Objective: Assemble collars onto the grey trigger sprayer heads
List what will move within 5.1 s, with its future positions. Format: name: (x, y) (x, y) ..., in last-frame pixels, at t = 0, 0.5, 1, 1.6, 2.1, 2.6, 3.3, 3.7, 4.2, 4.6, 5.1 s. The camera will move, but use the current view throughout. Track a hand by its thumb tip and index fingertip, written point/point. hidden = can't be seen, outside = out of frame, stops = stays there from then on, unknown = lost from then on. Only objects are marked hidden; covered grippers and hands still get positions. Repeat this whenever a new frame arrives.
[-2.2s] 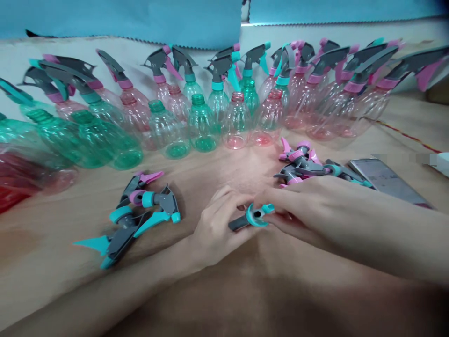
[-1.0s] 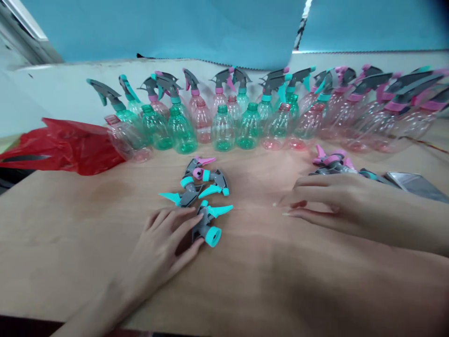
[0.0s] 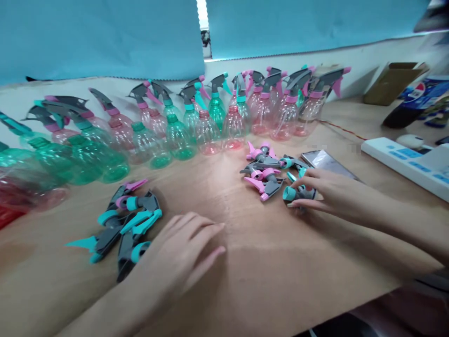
grey sprayer head with teal collar: (300, 195) (300, 196) (302, 189) hidden hidden hidden (274, 183) stops
grey sprayer head with pink collar: (267, 186) (267, 186) (271, 202) (225, 229) (206, 223) (220, 196) (212, 199) (215, 195) (214, 195) (212, 190) (208, 191)
white round gasket: hidden hidden hidden (222, 217) (203, 213) (215, 189) (208, 195) hidden hidden hidden (204, 183)
grey sprayer head with pink collar: (255, 169) (255, 169) (251, 173) (240, 171) stops
left hand: (221, 250)/(222, 234) (250, 196)/(255, 191) (247, 194)/(245, 199) (223, 237)/(219, 209) (212, 221)/(213, 211) (222, 195)/(216, 187) (212, 197)/(210, 187) (211, 192)/(214, 188) (213, 194)/(211, 192) (210, 193)/(214, 181) (212, 189)/(207, 179)
right hand: (293, 204)/(293, 194) (289, 208)/(289, 200) (278, 186)/(284, 181) (225, 225)/(217, 221) (216, 211)/(204, 213) (218, 181)/(224, 185) (217, 199)/(216, 200) (216, 199)/(216, 185) (216, 199)/(204, 183) (212, 191)/(208, 174) (212, 187)/(213, 191)

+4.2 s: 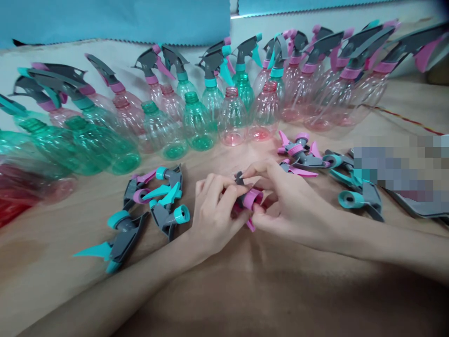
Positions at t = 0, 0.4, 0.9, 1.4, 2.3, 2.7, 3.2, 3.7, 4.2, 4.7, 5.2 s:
grey sprayer head with pink collar: (246, 198) (246, 191) (240, 191) (240, 201) (246, 210) (246, 206) (242, 198) (241, 199) (246, 206) (252, 215) (253, 215)
white round gasket: hidden hidden (241, 186) (241, 196) hidden hidden (258, 218) (254, 213) (249, 201) (252, 210) (254, 210)
left hand: (248, 198)/(247, 195) (246, 197)/(253, 184) (249, 193)/(243, 180) (246, 200)/(241, 186) (245, 206)/(246, 202) (247, 204)/(247, 197) (243, 198)/(243, 184) (244, 199)/(242, 185) (252, 209)/(246, 191) (263, 224)/(253, 204) (261, 222)/(252, 198)
right hand: (256, 207)/(244, 186) (255, 198)/(249, 174) (257, 194)/(254, 197) (255, 204)/(249, 202) (257, 215)/(247, 208) (269, 214)/(252, 209) (266, 216)/(262, 225) (266, 215)/(264, 219) (255, 213)/(259, 211) (265, 211)/(261, 220) (277, 197)/(265, 196)

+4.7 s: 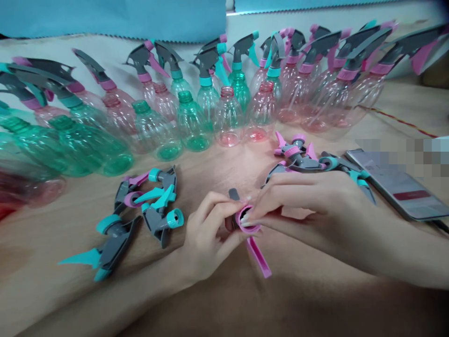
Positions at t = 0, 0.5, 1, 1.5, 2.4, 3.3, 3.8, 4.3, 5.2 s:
grey sprayer head with pink collar: (247, 222) (248, 221) (247, 221) (248, 221) (248, 225) (198, 229) (124, 255) (131, 256) (142, 257)
white round gasket: (247, 218) (249, 217) (247, 216) (247, 216) hidden (178, 227) hidden hidden hidden
grey sprayer head with pink collar: (279, 171) (279, 171) (279, 171) (279, 171) (279, 171) (279, 171) (279, 171) (283, 195) (272, 219)
left hand: (258, 231)/(248, 210) (257, 228)/(247, 204) (256, 226)/(247, 207) (253, 225)/(247, 207) (254, 233)/(249, 215) (194, 233)/(191, 211) (121, 249)/(124, 221) (180, 242)/(189, 231) (256, 229)/(255, 211)
right hand: (260, 220)/(255, 229) (272, 205)/(259, 204) (259, 223)/(241, 205) (266, 221)/(248, 204) (260, 230)/(248, 235) (253, 289)/(246, 270) (222, 272)/(223, 247) (296, 207)/(289, 188) (277, 216)/(266, 209)

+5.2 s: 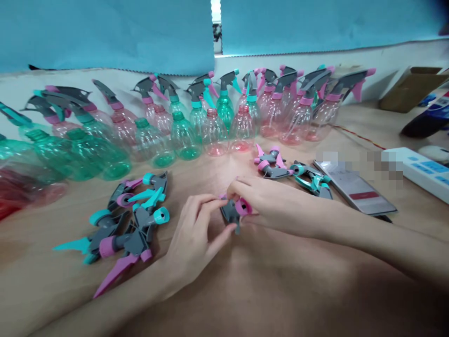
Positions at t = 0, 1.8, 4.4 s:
grey sprayer head with pink collar: (234, 209) (219, 223) (223, 220)
left hand: (229, 222)/(227, 206) (221, 229)/(226, 210) (225, 230)/(230, 212)
right hand: (247, 211)/(237, 205) (228, 222)/(217, 229) (236, 220)/(239, 232)

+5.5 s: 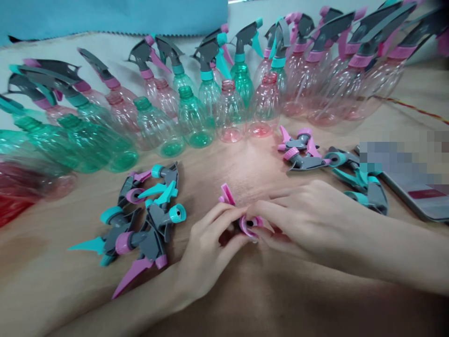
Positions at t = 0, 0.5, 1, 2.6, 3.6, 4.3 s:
grey sprayer head with pink collar: (244, 221) (242, 220) (243, 221) (149, 215) stops
grey sprayer head with pink collar: (304, 161) (304, 161) (304, 161) (304, 161) (297, 157) (276, 211)
right hand: (260, 224)/(259, 228) (259, 222)/(264, 228) (257, 225)/(255, 227) (205, 289)/(210, 267) (301, 187)/(295, 162) (292, 254)/(269, 220)

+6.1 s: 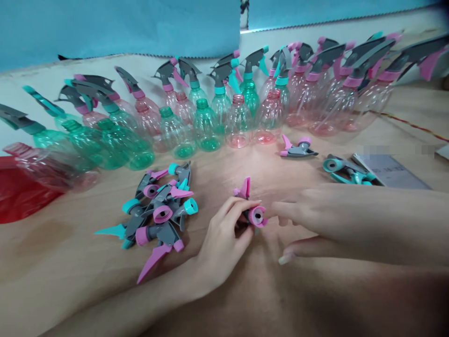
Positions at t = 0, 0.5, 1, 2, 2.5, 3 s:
grey sprayer head with pink collar: (251, 213) (254, 212) (246, 206) (257, 218) (260, 218) (262, 219)
left hand: (248, 225)/(261, 209) (253, 224)/(260, 212) (249, 221)/(251, 201) (263, 233)/(263, 228) (263, 232)/(264, 229) (263, 232)/(268, 220)

